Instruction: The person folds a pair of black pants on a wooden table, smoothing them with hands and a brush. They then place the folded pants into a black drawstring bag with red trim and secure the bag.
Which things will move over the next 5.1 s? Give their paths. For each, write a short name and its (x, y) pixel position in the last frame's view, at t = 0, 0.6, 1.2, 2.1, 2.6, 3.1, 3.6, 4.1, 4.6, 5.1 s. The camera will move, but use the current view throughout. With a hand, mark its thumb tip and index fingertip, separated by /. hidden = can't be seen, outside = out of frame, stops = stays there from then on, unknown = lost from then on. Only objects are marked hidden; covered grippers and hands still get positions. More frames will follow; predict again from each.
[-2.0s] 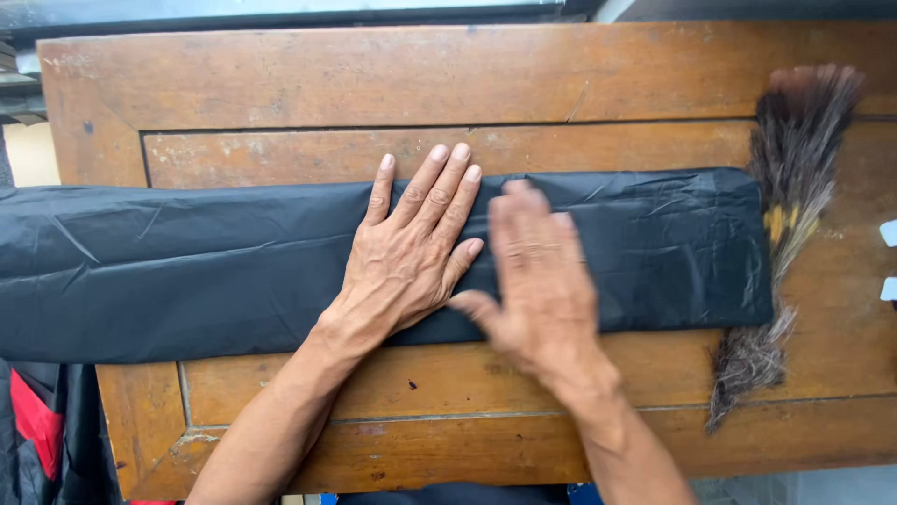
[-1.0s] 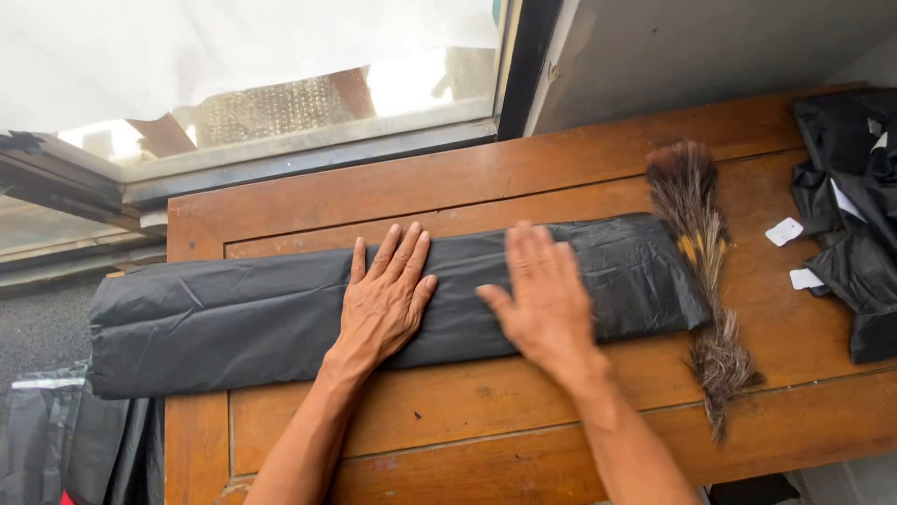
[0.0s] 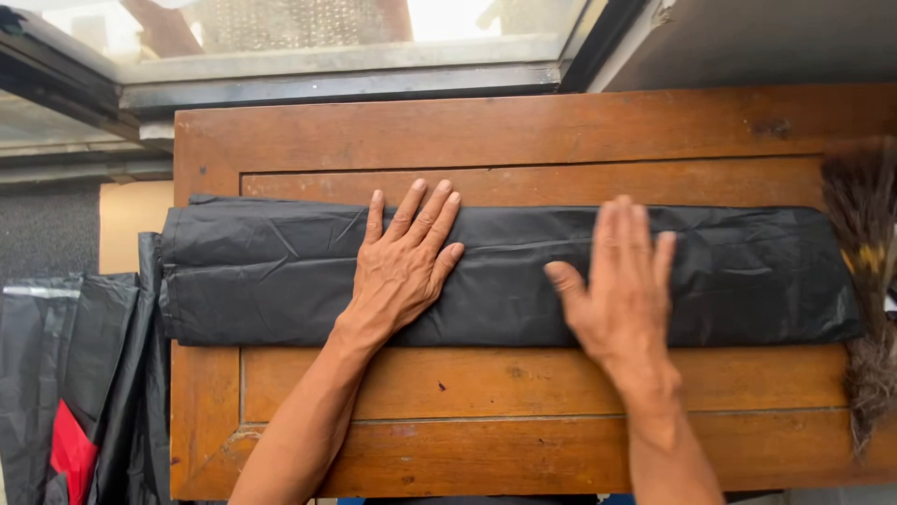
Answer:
black pants: (498, 275) (496, 269) (485, 269) (434, 267) (397, 257) (438, 254) (376, 276) (397, 276) (403, 278) (414, 283)
left hand: (461, 244)/(458, 195) (470, 237)/(467, 188) (408, 232)/(421, 188) (347, 247)/(329, 189) (262, 211)/(236, 167) (253, 210)/(236, 167) (413, 280)/(386, 213) (427, 271)/(407, 215) (531, 306)/(525, 236) (576, 329)/(580, 257)
right hand: (548, 267)/(605, 205) (594, 245)/(664, 192) (443, 297)/(471, 222) (371, 295)/(394, 214) (202, 341)/(222, 241) (470, 252)/(516, 183) (381, 268)/(403, 211) (567, 258)/(616, 207) (516, 258)/(550, 205) (832, 300)/(886, 279)

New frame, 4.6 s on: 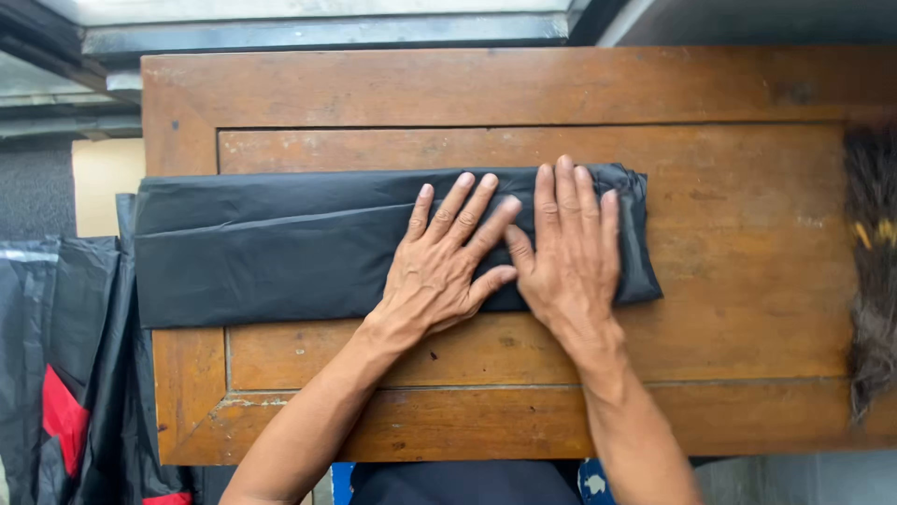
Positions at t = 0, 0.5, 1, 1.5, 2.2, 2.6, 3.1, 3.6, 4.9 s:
black pants: (385, 245) (396, 251) (395, 242) (399, 245) (403, 241) (393, 237) (385, 237) (382, 236) (422, 232)
brown feather brush: (875, 252) (885, 251) (686, 283) (636, 278) (700, 273) (663, 267) (661, 264) (653, 259) (594, 272)
left hand: (520, 276)/(515, 203) (566, 301)/(573, 225) (603, 297)/(620, 218) (604, 298)/(595, 200) (525, 243)/(527, 175) (557, 241)/(553, 171) (480, 184)/(486, 156) (471, 171)/(486, 162) (448, 166)/(452, 161)
right hand: (506, 226)/(543, 169) (830, 274)/(888, 253) (679, 309)/(704, 263) (634, 297)/(638, 254) (689, 298)/(715, 251) (658, 290)/(668, 236) (652, 287)/(670, 238) (648, 281)/(659, 233) (583, 289)/(596, 239)

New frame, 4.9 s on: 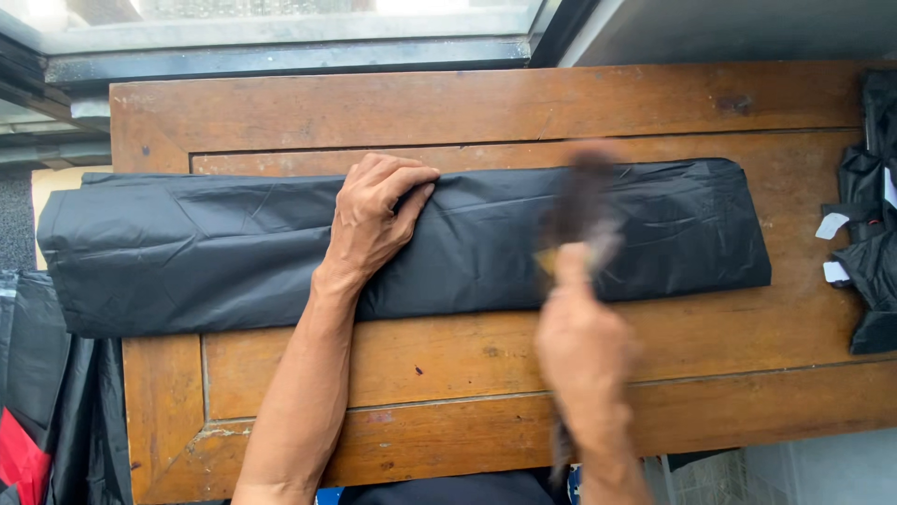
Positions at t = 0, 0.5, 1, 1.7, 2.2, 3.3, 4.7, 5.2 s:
black pants: (406, 245) (420, 247) (452, 246) (460, 245) (461, 246) (450, 251) (432, 263) (414, 266)
brown feather brush: (572, 278) (661, 272) (651, 274) (675, 270) (615, 278) (392, 310) (441, 292) (412, 289)
left hand: (429, 182)/(433, 177) (441, 181)/(448, 179) (422, 180)/(424, 176) (426, 174)/(429, 174) (417, 178)/(423, 171) (371, 177)/(382, 172) (433, 302)/(419, 216) (324, 277)/(258, 205)
right hand: (562, 295)/(571, 247) (656, 282)/(669, 245) (649, 292)/(651, 250) (672, 278)/(686, 247) (612, 295)/(618, 250) (400, 334)/(383, 276) (424, 261)/(442, 214) (412, 267)/(417, 210)

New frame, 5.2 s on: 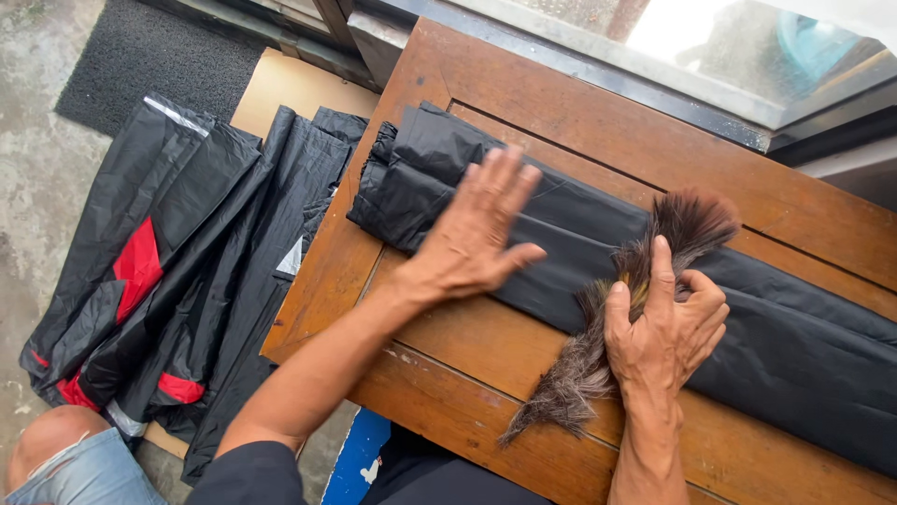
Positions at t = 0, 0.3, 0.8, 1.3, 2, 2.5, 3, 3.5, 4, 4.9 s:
black pants: (638, 288) (650, 283) (675, 296) (654, 297) (568, 253) (577, 259) (592, 268) (585, 266) (592, 264) (580, 262)
brown feather brush: (626, 306) (628, 303) (485, 266) (766, 377) (889, 447) outside outside outside outside outside
left hand: (544, 255)/(537, 170) (466, 190)/(464, 132) (466, 191)/(470, 131) (455, 182)/(459, 125) (662, 290)/(680, 231) (735, 360)/(756, 279) (686, 332)/(704, 250) (710, 364)/(724, 264) (727, 380)/(761, 284) (735, 384)/(764, 289)
right hand: (620, 286)/(662, 241) (620, 284)/(663, 240) (474, 243)/(483, 196) (767, 335)/(807, 306) outside (879, 366)/outside (699, 308)/(759, 267) (780, 320)/(832, 289) outside outside

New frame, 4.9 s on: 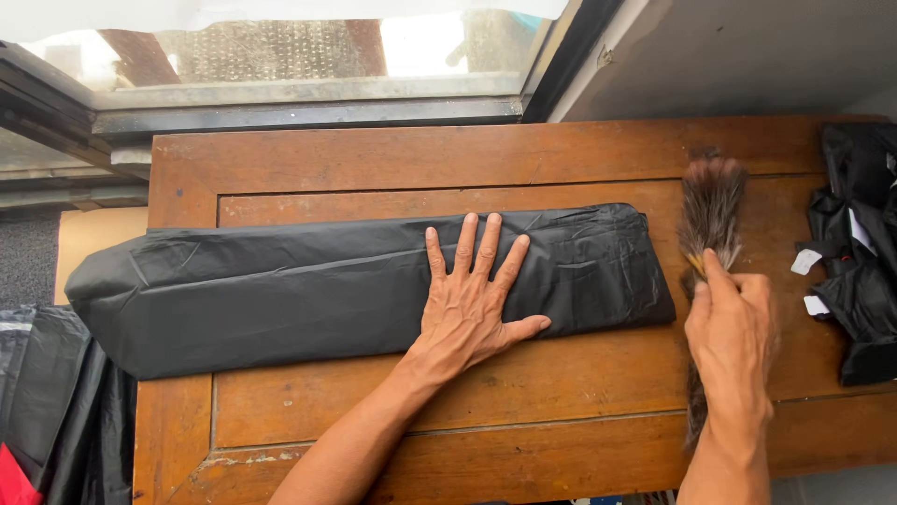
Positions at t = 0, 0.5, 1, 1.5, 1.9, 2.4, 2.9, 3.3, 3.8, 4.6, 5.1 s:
black pants: (378, 288) (378, 284) (375, 280) (366, 279) (369, 280) (406, 280) (403, 283) (419, 281) (435, 273) (500, 264) (500, 262)
brown feather brush: (708, 281) (685, 268) stops
left hand: (549, 322)/(527, 236) (536, 322)/(522, 234) (505, 313)/(480, 220) (517, 326)/(485, 220) (482, 325)/(443, 214) (490, 294)/(487, 218) (520, 318)/(487, 220) (501, 312)/(470, 213) (482, 301)/(451, 207) (435, 260)/(408, 191) (411, 241)/(401, 192)
right hand: (703, 292)/(706, 256) (511, 272)/(553, 214) (463, 286)/(514, 214) (530, 270)/(584, 207) (550, 263)/(601, 209) (458, 308)/(487, 230) (489, 289)/(536, 220) (571, 264)/(609, 207) (459, 301)/(479, 226) (524, 262)/(552, 201) (421, 307)/(443, 229)

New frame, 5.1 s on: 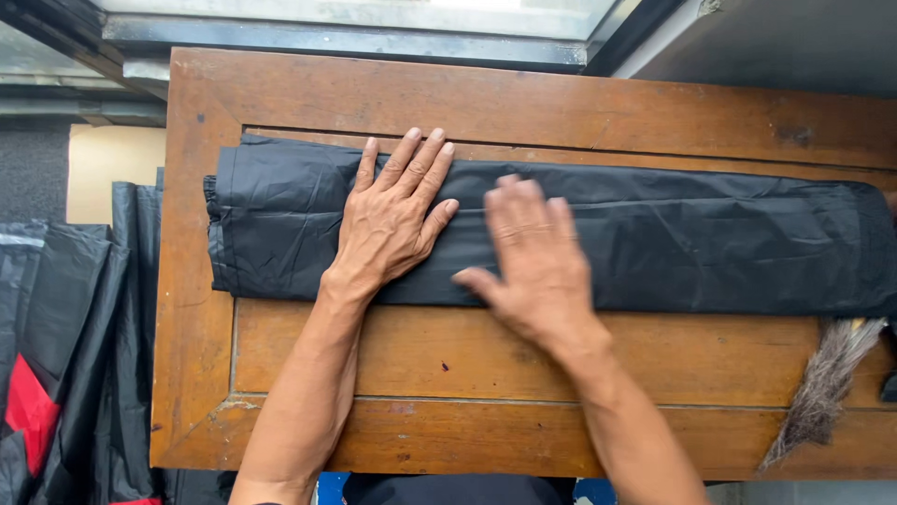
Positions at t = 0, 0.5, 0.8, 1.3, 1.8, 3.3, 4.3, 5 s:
black pants: (554, 237) (552, 242) (575, 241) (532, 225) (559, 230) (450, 255) (517, 271) (401, 266)
left hand: (456, 202)/(452, 145) (463, 205)/(456, 147) (403, 184)/(402, 135) (363, 164)/(356, 118) (357, 163)/(353, 119) (566, 315)/(608, 255) (603, 298)/(599, 221) (486, 229)/(473, 193)
right hand: (458, 276)/(493, 193) (463, 262)/(496, 191) (474, 263)/(512, 191) (344, 298)/(361, 207) (591, 232)/(660, 186) (779, 329)/(843, 296) (673, 332)/(679, 322) (475, 357)/(500, 286)

